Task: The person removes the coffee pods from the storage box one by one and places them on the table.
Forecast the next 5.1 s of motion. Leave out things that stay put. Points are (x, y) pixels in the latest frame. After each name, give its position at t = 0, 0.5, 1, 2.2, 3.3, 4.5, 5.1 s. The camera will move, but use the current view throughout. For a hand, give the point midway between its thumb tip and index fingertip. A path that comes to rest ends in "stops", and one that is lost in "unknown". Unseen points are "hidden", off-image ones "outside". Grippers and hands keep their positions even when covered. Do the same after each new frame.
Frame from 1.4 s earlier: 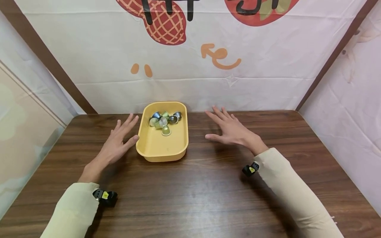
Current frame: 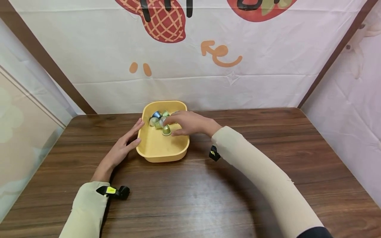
olive green coffee pod: (167, 131) (167, 131) (167, 134) (168, 126) (175, 117) (197, 111) (202, 113)
right hand: (160, 131) (159, 131) (159, 135) (158, 129) (166, 119) (190, 113) (194, 115)

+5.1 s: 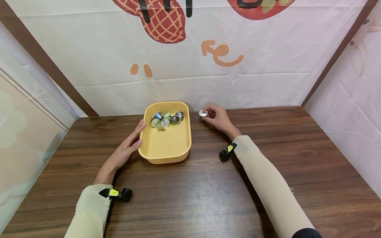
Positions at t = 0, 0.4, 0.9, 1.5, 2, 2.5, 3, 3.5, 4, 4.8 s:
right hand: (196, 116) (195, 117) (196, 117) (195, 117) (197, 111) (189, 107) (174, 110) (166, 116) (165, 120) (163, 120)

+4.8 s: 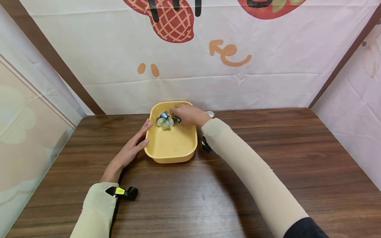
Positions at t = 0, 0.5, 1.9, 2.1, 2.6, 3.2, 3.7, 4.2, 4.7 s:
black coffee pod: (177, 119) (180, 115) (188, 108) (192, 105) (206, 101) (218, 109) (220, 113) stops
right hand: (168, 119) (169, 115) (179, 109) (184, 107) (197, 104) (209, 111) (211, 115) stops

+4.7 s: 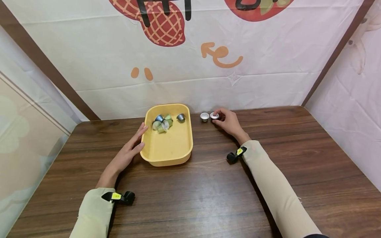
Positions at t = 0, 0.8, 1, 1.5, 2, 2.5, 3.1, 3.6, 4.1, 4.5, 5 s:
dark gray coffee pod: (181, 118) (181, 118) (181, 118) (181, 118) (181, 118) (181, 118) (181, 118) (178, 118) (176, 120) (176, 123) (176, 126)
right hand: (206, 118) (205, 118) (207, 117) (208, 115) (203, 110) (182, 108) (169, 115) (168, 116) (166, 119) (167, 126) (169, 128)

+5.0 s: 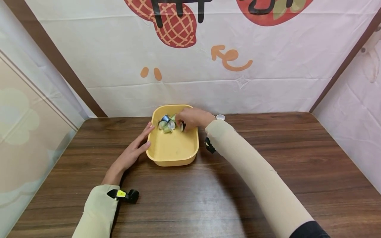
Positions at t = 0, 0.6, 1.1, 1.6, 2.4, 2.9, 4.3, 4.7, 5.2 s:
dark gray coffee pod: (183, 126) (183, 126) (183, 116) (196, 108) (213, 111) (222, 112) (231, 119) stops
right hand: (176, 128) (176, 128) (175, 119) (187, 111) (204, 113) (213, 113) (221, 120) stops

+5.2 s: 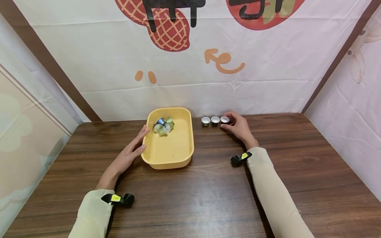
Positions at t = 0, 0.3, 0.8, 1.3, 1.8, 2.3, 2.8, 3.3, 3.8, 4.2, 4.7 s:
right hand: (215, 120) (217, 117) (213, 110) (195, 111) (173, 116) (165, 125) (162, 126) (161, 129) (163, 132) stops

